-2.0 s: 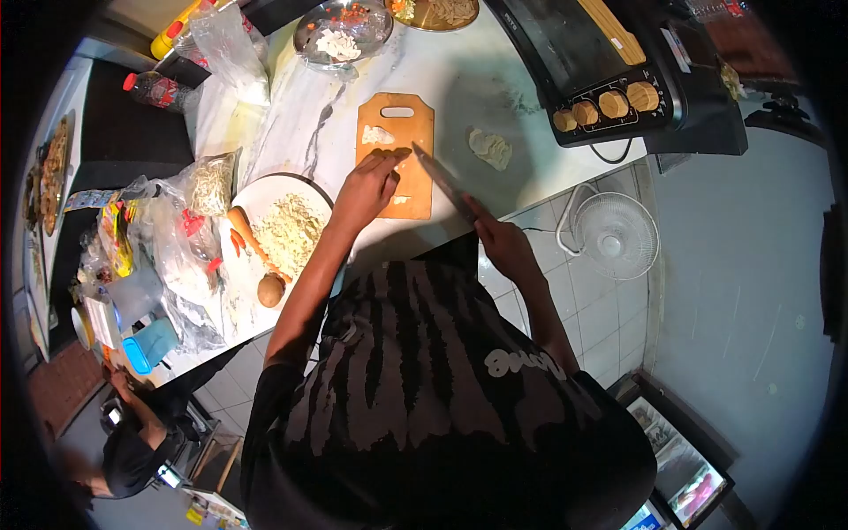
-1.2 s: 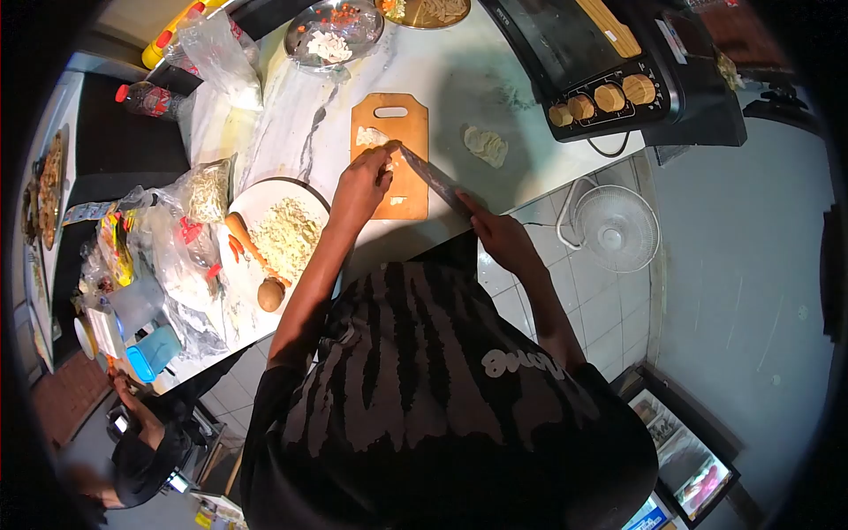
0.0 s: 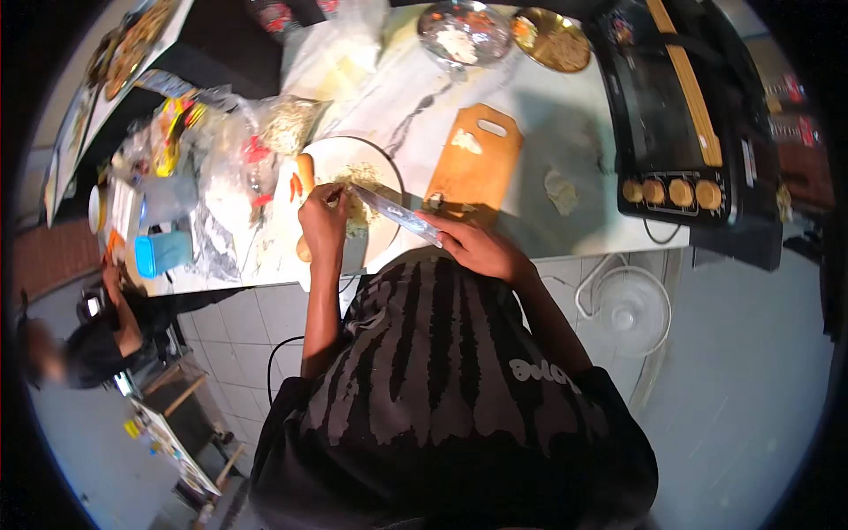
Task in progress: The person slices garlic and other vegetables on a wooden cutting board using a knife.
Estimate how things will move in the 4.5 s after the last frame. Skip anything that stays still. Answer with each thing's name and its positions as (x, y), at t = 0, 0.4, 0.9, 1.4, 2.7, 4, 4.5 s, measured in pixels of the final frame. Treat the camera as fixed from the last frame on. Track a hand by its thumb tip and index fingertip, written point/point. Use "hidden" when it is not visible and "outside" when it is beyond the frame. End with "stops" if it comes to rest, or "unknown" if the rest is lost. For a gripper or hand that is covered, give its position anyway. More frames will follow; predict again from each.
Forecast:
kitchen knife: (404, 217) (458, 174) (531, 199) (528, 209) (501, 215) (494, 211) (492, 209)
small pale cabbage strip: (470, 207) (470, 207) (473, 195) (475, 184) stops
left hand: (344, 190)/(338, 183) (353, 192)/(349, 171) (469, 209)/(470, 195) (471, 174)/(476, 172) (475, 200)/(484, 184) (468, 204)/(485, 186) (468, 204)/(484, 185)
right hand: (440, 236)/(418, 208) (479, 201)/(470, 169) (531, 227)/(541, 192) (530, 241)/(539, 207) (513, 264)/(514, 230) (501, 268)/(506, 233) (501, 267)/(504, 228)

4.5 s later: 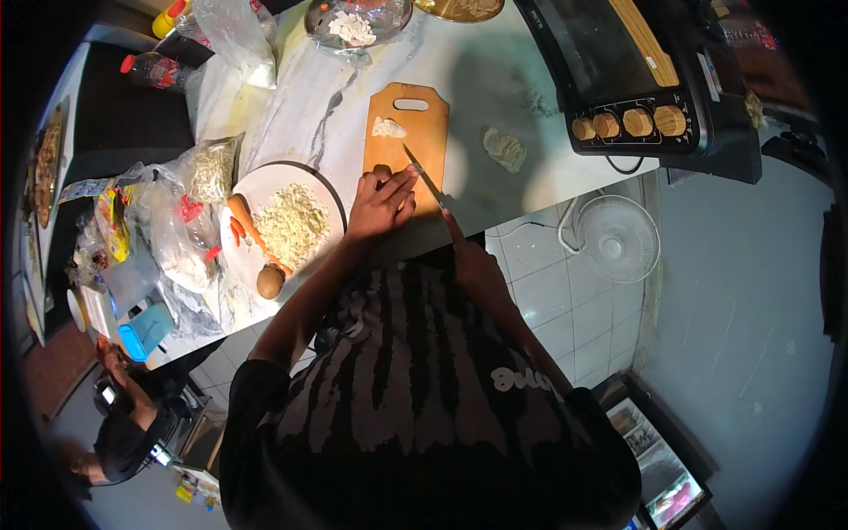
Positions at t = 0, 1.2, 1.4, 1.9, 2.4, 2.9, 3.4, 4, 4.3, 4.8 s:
kitchen knife: (433, 191) (468, 166) (432, 137) (409, 126) (390, 129) (384, 134) (380, 133) (381, 134) (382, 132) (426, 151)
left hand: (407, 192)/(416, 169) (406, 169)/(418, 144) (403, 166)/(415, 149) (407, 167)/(409, 155) (403, 172)/(398, 164) (404, 176)/(398, 166) stops
right hand: (459, 249)/(450, 207) (449, 210)/(461, 202) (422, 181)/(436, 165) (421, 168)/(429, 156) (421, 164)/(425, 156) (414, 164)/(420, 155) (412, 165)/(417, 157) (411, 165)/(417, 158) (413, 167)/(419, 159) (439, 193)/(446, 187)

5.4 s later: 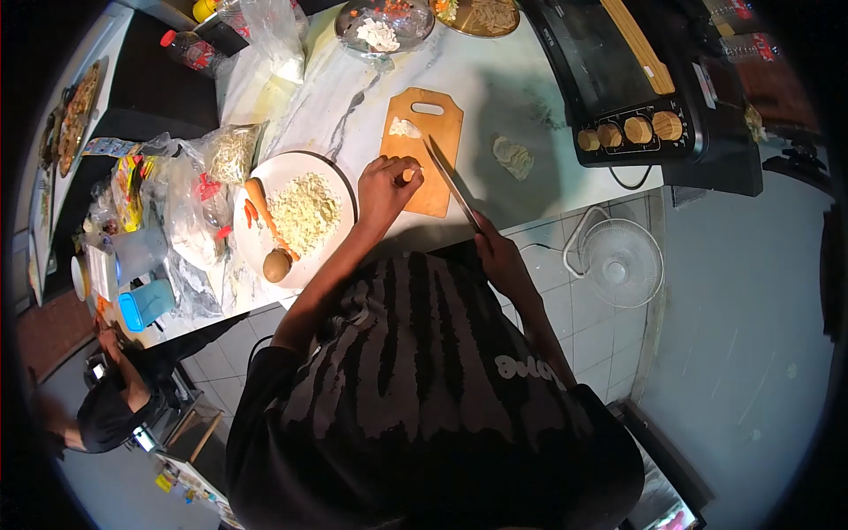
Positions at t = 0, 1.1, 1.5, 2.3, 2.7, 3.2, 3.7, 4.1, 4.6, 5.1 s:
kitchen knife: (453, 188) (443, 199) (437, 188) stops
right hand: (477, 233)/(473, 207) (466, 245)/(460, 213) (462, 245)/(453, 202) (464, 247)/(457, 207) (463, 248)/(455, 208) (463, 246)/(452, 204) stops

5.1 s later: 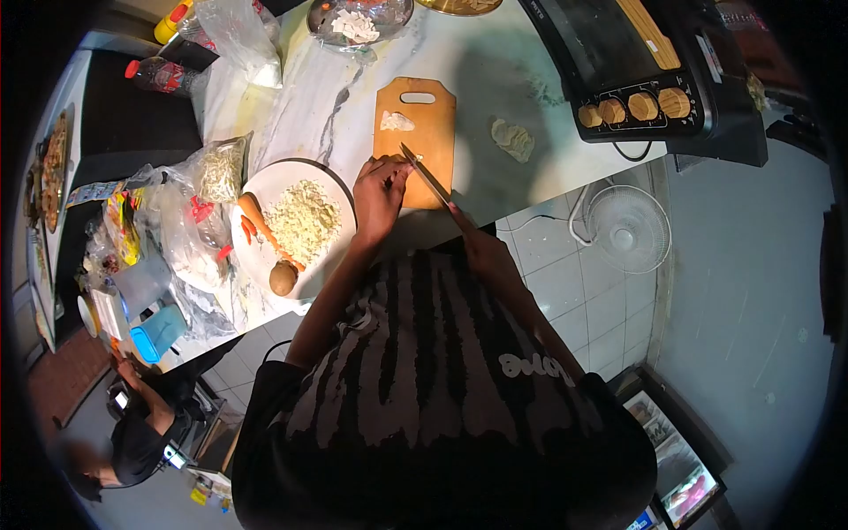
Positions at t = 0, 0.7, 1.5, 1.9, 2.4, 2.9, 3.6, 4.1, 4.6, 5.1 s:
kitchen knife: (436, 187) (435, 189) (438, 182) (436, 190) (436, 187) (436, 189) (446, 175) (455, 191) (409, 201) (359, 232)
left hand: (411, 166)/(408, 161) (410, 171)/(407, 164) (407, 166)/(386, 166) (408, 164)/(379, 161) (407, 166)/(379, 163) (407, 166)/(377, 168) (410, 165)/(392, 163) (420, 158)/(416, 149) (357, 176)/(353, 169) (339, 233)/(300, 216)
right hand: (464, 235)/(454, 199) (466, 236)/(452, 200) (467, 233)/(454, 196) (463, 238)/(454, 199) (466, 234)/(453, 195) (464, 238)/(454, 202) (471, 224)/(463, 192) (481, 217)/(473, 186) (441, 219)/(422, 192) (381, 228)/(354, 216)

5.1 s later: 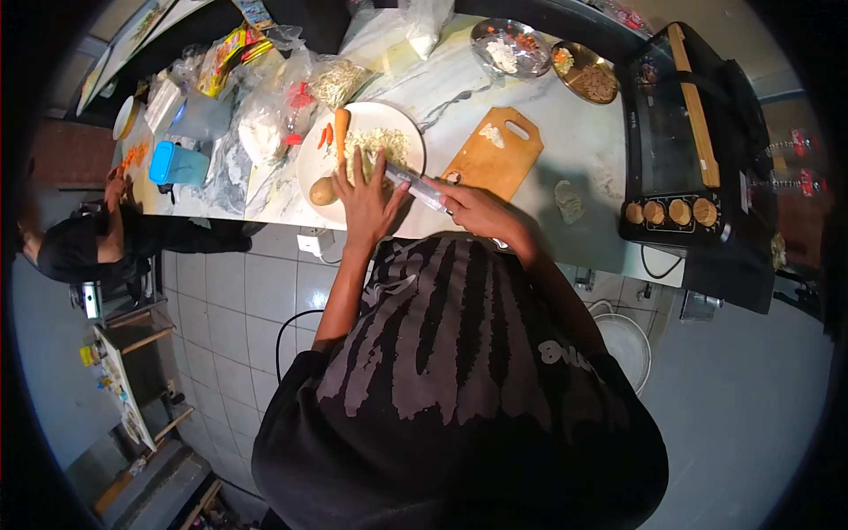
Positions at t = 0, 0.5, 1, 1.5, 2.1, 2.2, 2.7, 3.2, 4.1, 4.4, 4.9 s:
kitchen knife: (421, 189) (520, 170) (524, 136) (460, 127) (391, 137) (394, 132) (390, 130) (389, 126) (380, 121) (366, 140) (554, 145)
left hand: (405, 181)/(386, 147) (445, 149)/(444, 135) (472, 148)/(472, 143) (378, 162)/(382, 154) (390, 168)/(388, 167) (386, 165)/(377, 165) (377, 175)/(365, 176) (369, 173)/(373, 171) (347, 167)/(345, 173) (343, 173)/(338, 181) (493, 144)/(503, 120)
right hand: (442, 197)/(426, 176) (499, 193)/(512, 191) (504, 168)/(522, 167) (453, 163)/(462, 160) (386, 179)/(403, 171) (388, 182)/(397, 169) (381, 178)/(396, 173) (373, 168)/(384, 164) (367, 162)/(383, 154) (370, 170)/(368, 167) (528, 161)/(538, 168)

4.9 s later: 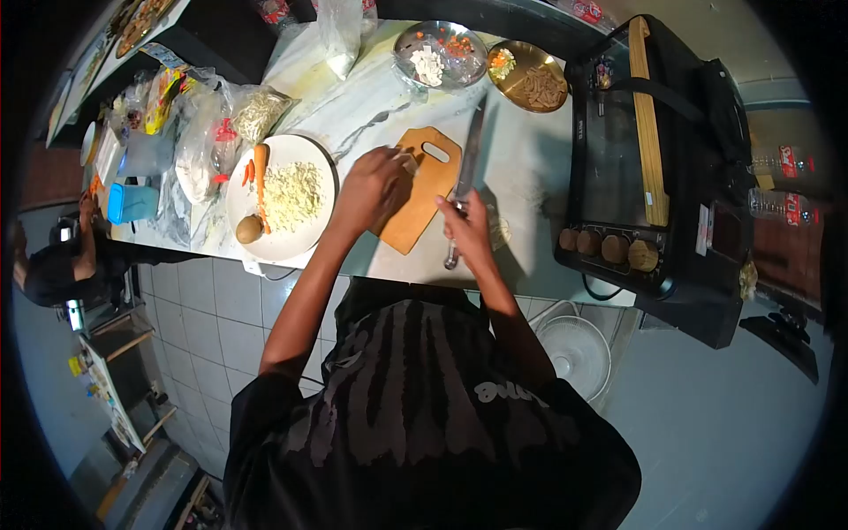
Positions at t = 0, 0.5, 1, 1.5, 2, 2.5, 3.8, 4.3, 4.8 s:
kitchen knife: (468, 172) (460, 177) (433, 166) (441, 187) (417, 205) (407, 215) (407, 213) (404, 196) (462, 215)
larger pale cabbage piece: (408, 163) (391, 169) (394, 181) (393, 178) (406, 189) (403, 186) (399, 186) (394, 199) (405, 179)
left hand: (396, 178)/(406, 151) (390, 160)/(399, 159) (396, 187)/(394, 181) (398, 190)/(397, 164) (395, 198)/(402, 187) (396, 195)/(399, 190) (397, 195)/(398, 189) (397, 198)/(396, 187) (397, 180)/(399, 172)
right hand: (434, 194)/(449, 199) (451, 205)/(452, 204) (428, 192)/(426, 188) (431, 206)/(431, 201) (417, 256)/(425, 221) (406, 269)/(414, 239) (405, 270)/(414, 235) (403, 245)/(413, 209) (442, 245)/(465, 225)

